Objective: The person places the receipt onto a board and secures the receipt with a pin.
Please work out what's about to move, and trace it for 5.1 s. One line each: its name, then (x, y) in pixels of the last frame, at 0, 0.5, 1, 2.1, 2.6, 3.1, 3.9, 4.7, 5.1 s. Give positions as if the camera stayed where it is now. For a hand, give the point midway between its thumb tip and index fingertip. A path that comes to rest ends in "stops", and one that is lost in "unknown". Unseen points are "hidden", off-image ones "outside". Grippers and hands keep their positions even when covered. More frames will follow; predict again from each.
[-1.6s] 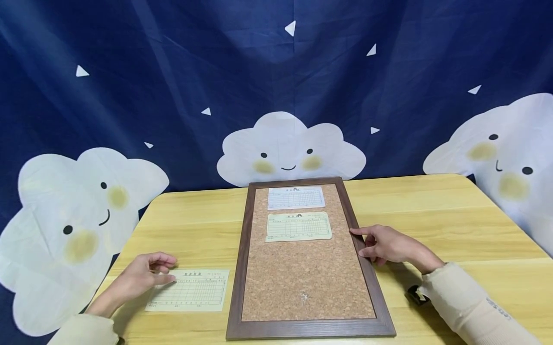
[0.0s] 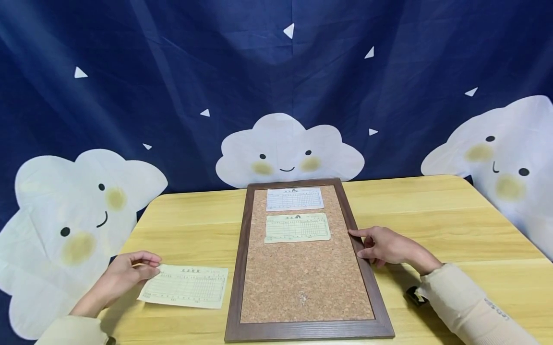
pale green paper receipt: (185, 287) (184, 278) (183, 266) (192, 257) (197, 252) (202, 251) (213, 245) (225, 241) (228, 240)
left hand: (157, 269) (154, 260) (150, 253) (160, 242) (164, 238) (169, 235) (180, 231) (192, 225) (196, 225)

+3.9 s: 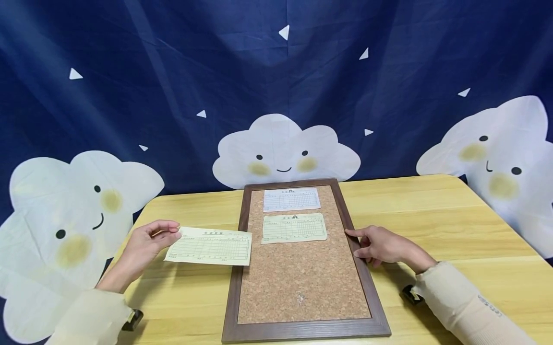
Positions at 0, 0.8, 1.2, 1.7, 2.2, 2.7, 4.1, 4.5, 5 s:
pale green paper receipt: (210, 246) (222, 241) (225, 240) (231, 238) (238, 236) (244, 236) (267, 228) (275, 228) (281, 228)
left hand: (177, 232) (189, 226) (193, 226) (198, 224) (204, 223) (209, 223) (230, 214) (237, 216) (243, 217)
right hand: (348, 245) (348, 245) (348, 245) (348, 244) (348, 244) (347, 241) (312, 234) (311, 231) (315, 230)

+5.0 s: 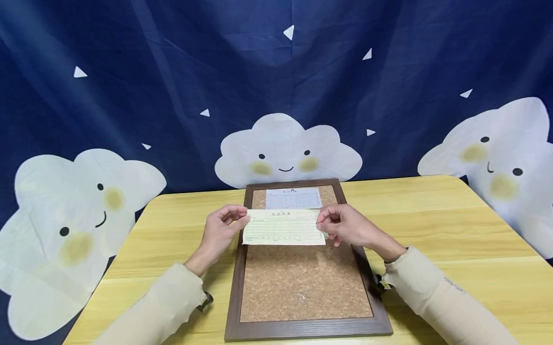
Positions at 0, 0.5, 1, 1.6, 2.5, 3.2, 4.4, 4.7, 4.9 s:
pale green paper receipt: (283, 227) (293, 232) (296, 234) (298, 240) (298, 245) (299, 251) (300, 262) stops
left hand: (246, 216) (255, 223) (258, 228) (261, 231) (260, 238) (262, 243) (262, 254) stops
right hand: (318, 229) (324, 230) (328, 232) (332, 240) (328, 243) (328, 247) (327, 258) stops

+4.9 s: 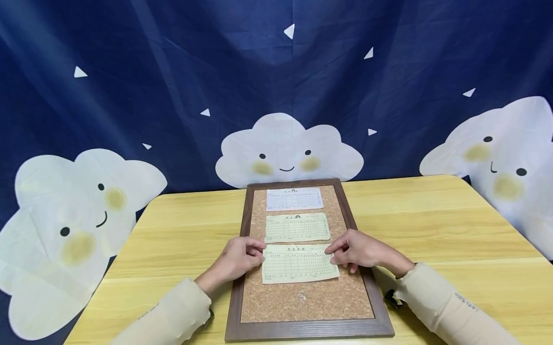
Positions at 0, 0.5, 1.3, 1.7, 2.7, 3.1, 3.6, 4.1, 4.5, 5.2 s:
left hand: (263, 255) (264, 257) (268, 260) (267, 260) (266, 265) stops
right hand: (327, 260) (329, 260) (328, 261) (328, 262) (332, 261) (335, 259) (339, 254) (347, 251) (355, 248) (368, 248)

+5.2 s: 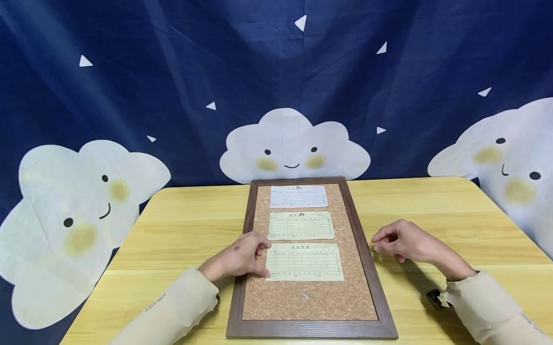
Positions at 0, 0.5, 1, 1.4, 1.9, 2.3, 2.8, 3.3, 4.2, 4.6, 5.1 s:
small metal thumbtack: hidden (403, 257) (403, 257) (403, 257) (404, 257) (405, 257) (405, 258) (404, 256) (401, 247) (397, 246) (392, 242)
right hand: (373, 249) (386, 247) (396, 251) (404, 261) (406, 264) (407, 264) (407, 265) (407, 265) (405, 254) (397, 250) (393, 247)

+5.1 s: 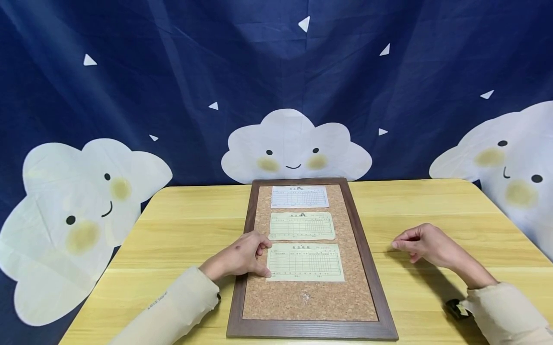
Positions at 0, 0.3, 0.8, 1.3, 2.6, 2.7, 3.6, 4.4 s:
small metal thumbtack: (393, 243) (391, 240) (387, 238) (382, 237) (361, 233) (359, 232) (354, 223) (341, 222)
right hand: (394, 248) (392, 249) (390, 245) (384, 243) (360, 237) (359, 236) (354, 224) (340, 223)

